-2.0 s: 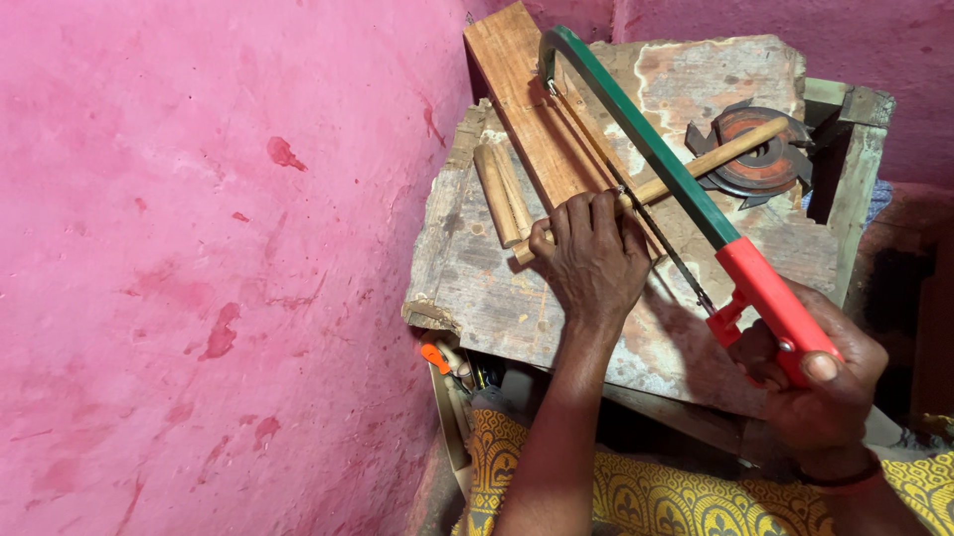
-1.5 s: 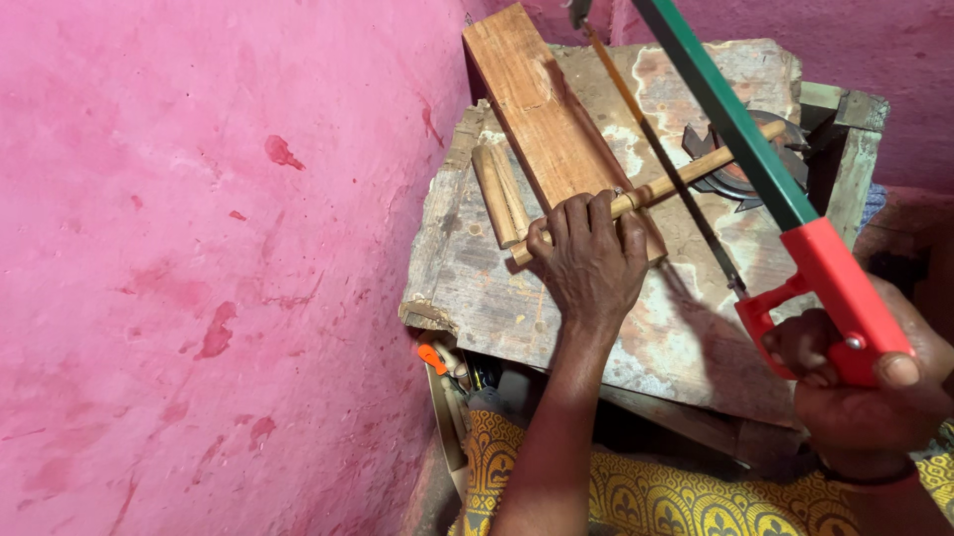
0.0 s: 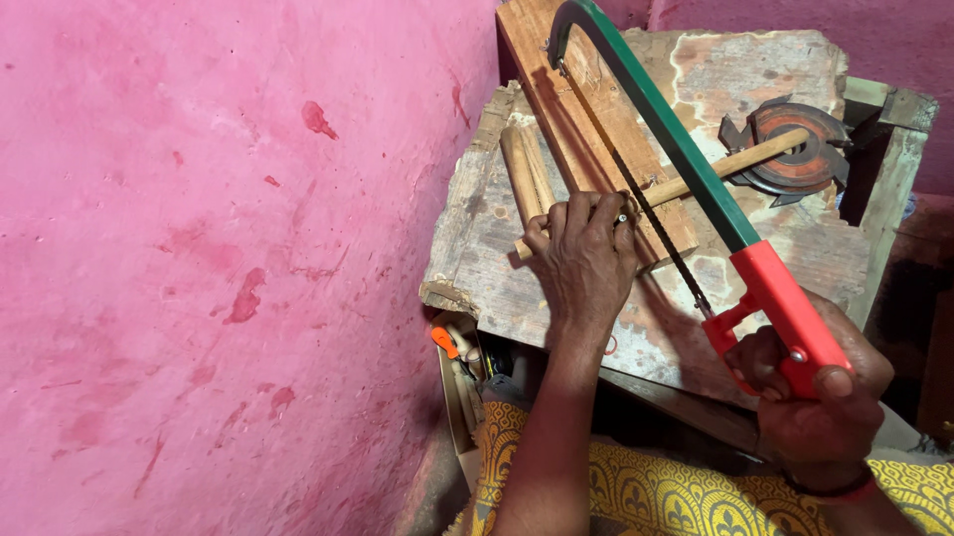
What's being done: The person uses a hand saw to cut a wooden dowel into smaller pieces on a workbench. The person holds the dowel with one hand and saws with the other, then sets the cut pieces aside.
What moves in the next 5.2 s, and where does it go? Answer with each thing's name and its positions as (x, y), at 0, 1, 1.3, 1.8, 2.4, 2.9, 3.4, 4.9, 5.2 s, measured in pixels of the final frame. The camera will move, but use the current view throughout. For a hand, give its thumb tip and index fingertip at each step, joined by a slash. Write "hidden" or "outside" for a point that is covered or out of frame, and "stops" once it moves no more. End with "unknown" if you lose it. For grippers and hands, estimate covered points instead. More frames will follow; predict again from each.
green hacksaw with red handle: (707, 191) (691, 199) (684, 200) (681, 199) (685, 198) (691, 211) stops
right hand: (836, 377)/(763, 302) (808, 368)/(747, 302) (799, 369)/(741, 301) (797, 364)/(743, 305) (802, 360)/(744, 299) (817, 374)/(750, 315) (824, 383)/(755, 306) (821, 379)/(752, 307) (828, 383)/(754, 306)

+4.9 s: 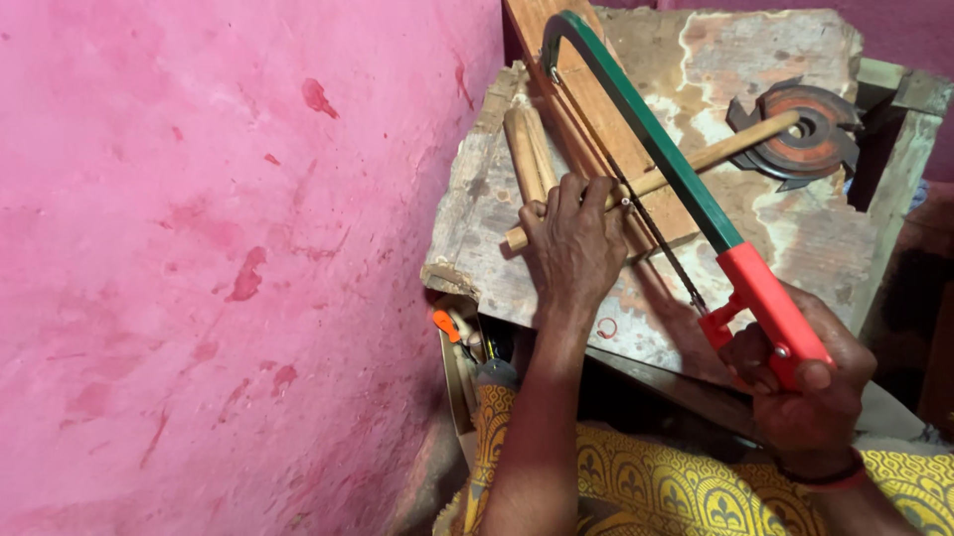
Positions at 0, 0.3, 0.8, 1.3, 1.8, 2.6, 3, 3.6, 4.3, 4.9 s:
right hand: (820, 364)/(754, 293) (827, 368)/(756, 292) (805, 352)/(754, 284) (813, 354)/(751, 284) (816, 358)/(759, 291) (826, 358)/(758, 289) (834, 362)/(760, 290) (835, 374)/(768, 292) (829, 369)/(758, 300) (821, 361)/(752, 299)

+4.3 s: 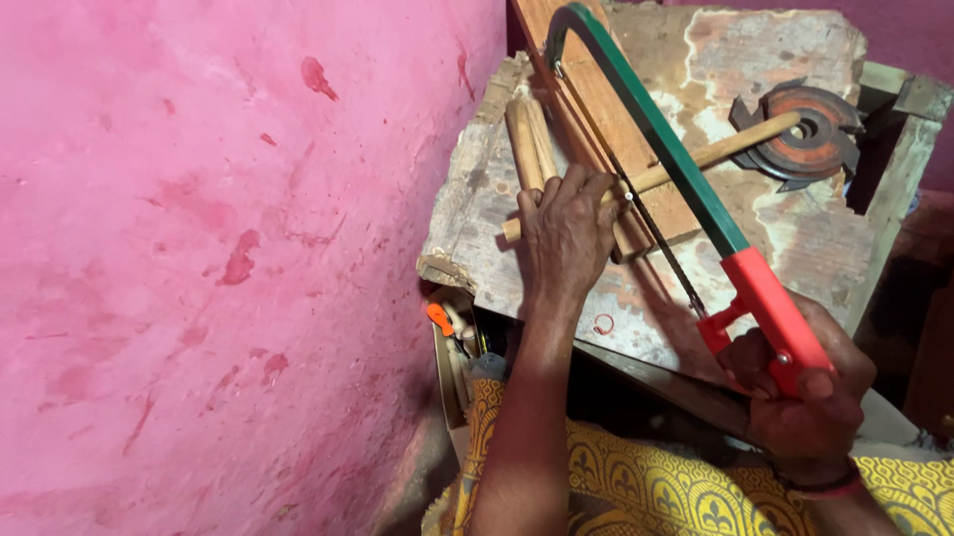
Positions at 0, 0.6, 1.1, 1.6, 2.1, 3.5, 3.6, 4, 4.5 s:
green hacksaw with red handle: (704, 198) (697, 194) (698, 194) (685, 175) (697, 198) (696, 190) (699, 205) (694, 199) (692, 180)
long wooden dowel: (653, 176) (650, 175) (649, 176) (651, 181) (652, 181) (651, 180) (651, 183) (654, 183) (740, 197)
right hand: (830, 370)/(758, 300) (823, 362)/(752, 299) (823, 359)/(751, 295) (796, 338)/(744, 276) (818, 357)/(754, 288) (816, 358)/(754, 303) (819, 357)/(754, 296) (810, 350)/(751, 288) (816, 333)/(755, 280)

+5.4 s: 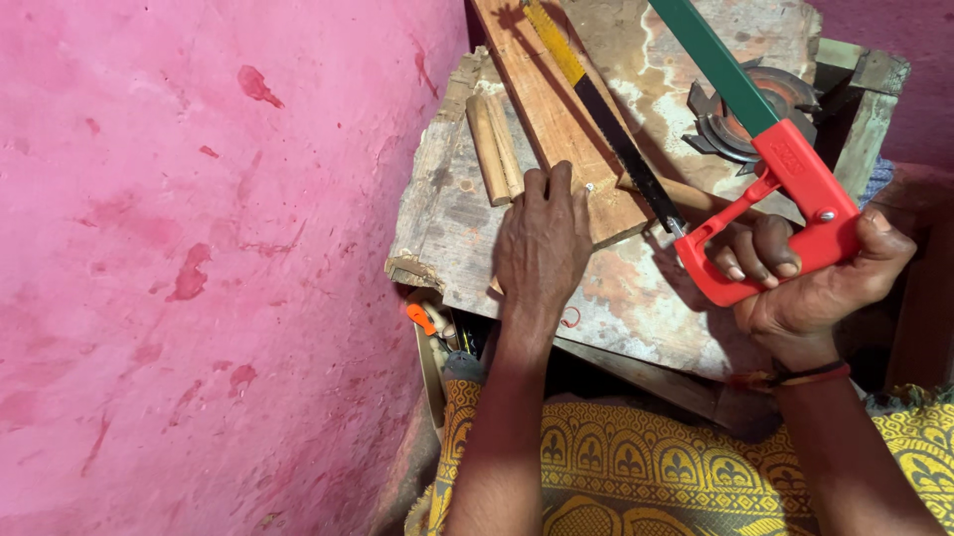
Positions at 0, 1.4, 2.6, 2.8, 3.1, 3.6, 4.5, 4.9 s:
green hacksaw with red handle: (738, 92) (701, 106) (714, 95) (718, 93) (717, 97) (741, 80) (823, 80) (803, 105)
long wooden dowel: (693, 198) (669, 212) (646, 213) (649, 214) (653, 221) (616, 206) (626, 228) (625, 232)
short wooden dowel piece: (504, 277) (531, 280) (580, 206) (581, 208) (575, 203) (546, 265) stops
left hand: (583, 195)/(562, 169) (640, 229)/(638, 182) (593, 210)/(569, 177) (605, 214)/(576, 166) (607, 205)/(591, 174) (602, 201)/(594, 189) (580, 181)/(585, 193) (571, 180)/(581, 188)
right hand: (887, 216)/(765, 190) (853, 211)/(749, 180) (855, 205)/(757, 185) (858, 203)/(764, 195) (858, 206)/(767, 198) (885, 195)/(787, 182) (939, 200)/(876, 193) (944, 230)/(879, 209)

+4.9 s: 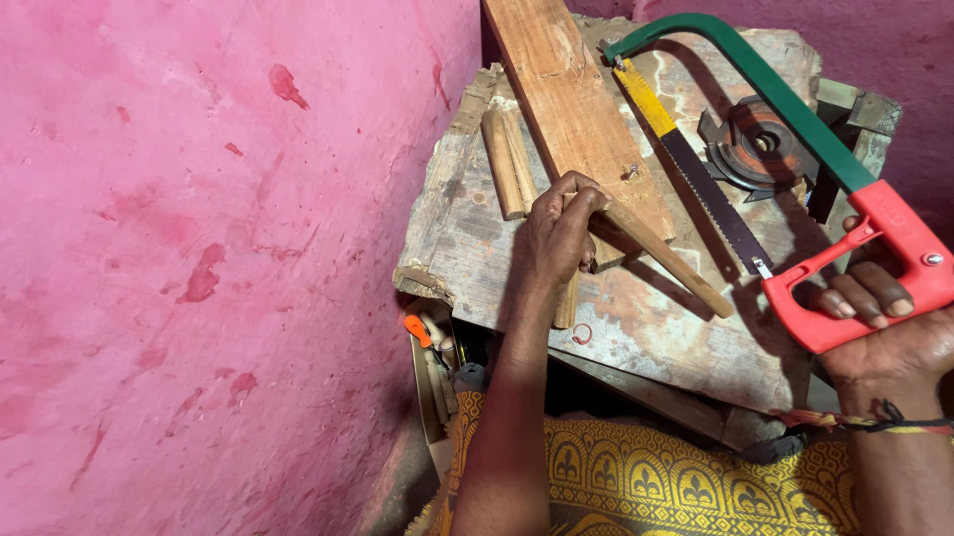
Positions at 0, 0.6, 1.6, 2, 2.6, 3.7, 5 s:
green hacksaw with red handle: (817, 140) (805, 150) (792, 155) (793, 154) (790, 158) (825, 156) (825, 156)
long wooden dowel: (663, 255) (660, 259) (652, 237) (651, 232) (648, 230) (638, 237) (634, 251)
short wooden dowel piece: (568, 283) (566, 283) (564, 272) (565, 270) (564, 266) (611, 255) (614, 264)
left hand: (595, 199)/(603, 207) (588, 194)/(596, 201) (568, 183)/(577, 186) (566, 180)/(576, 181) (562, 177)/(571, 173) (570, 197)/(609, 171) (571, 212)/(582, 184)
right hand: (950, 268)/(889, 244) (936, 272)/(874, 258) (907, 274)/(871, 258) (905, 276)/(867, 267) (892, 282)/(860, 276) (667, 282)/(659, 252) (637, 305)/(644, 250)

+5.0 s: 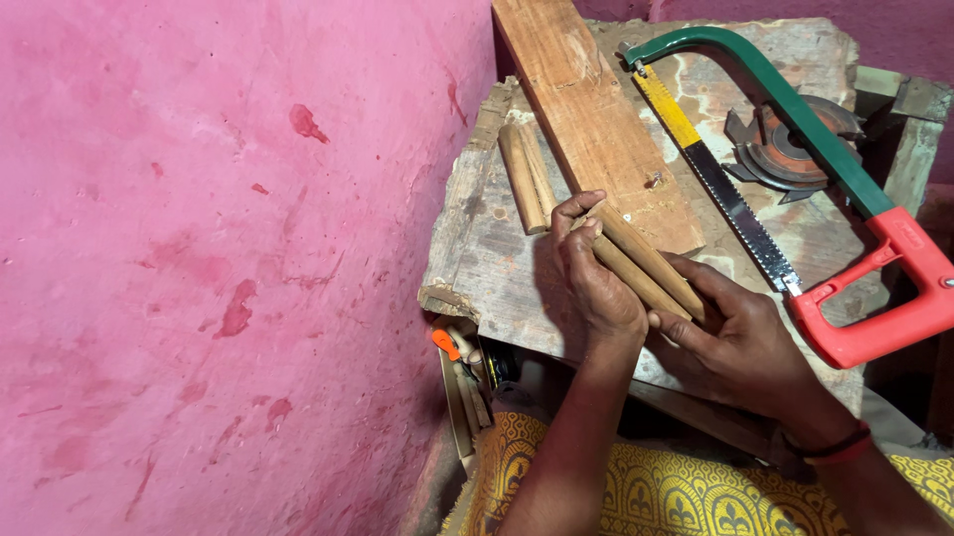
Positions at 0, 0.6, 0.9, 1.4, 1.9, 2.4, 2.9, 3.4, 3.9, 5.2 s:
long wooden dowel: (653, 264) (703, 249) (688, 269) (659, 244) (681, 206) (669, 204) (678, 211) (681, 204) stops
short wooden dowel piece: (634, 277) (678, 258) (664, 271) (650, 247) (657, 209) (653, 203) (665, 208) (666, 204) stops
left hand: (588, 229)/(597, 200) (647, 234)/(641, 187) (650, 222)/(635, 215) (606, 197)/(609, 194) (595, 187)/(596, 187) (614, 192)/(606, 207) (646, 216)/(610, 211) (629, 236)/(617, 208) (623, 242)/(598, 201) (592, 243)/(586, 234)
right hand: (659, 318)/(663, 261) (723, 308)/(692, 281) (701, 320)/(684, 272) (690, 285)/(689, 242) (722, 221)/(725, 178) (720, 216)/(722, 181) (725, 219)/(731, 176) (728, 212)/(745, 168) (720, 220)/(739, 180) (711, 229)/(731, 184)

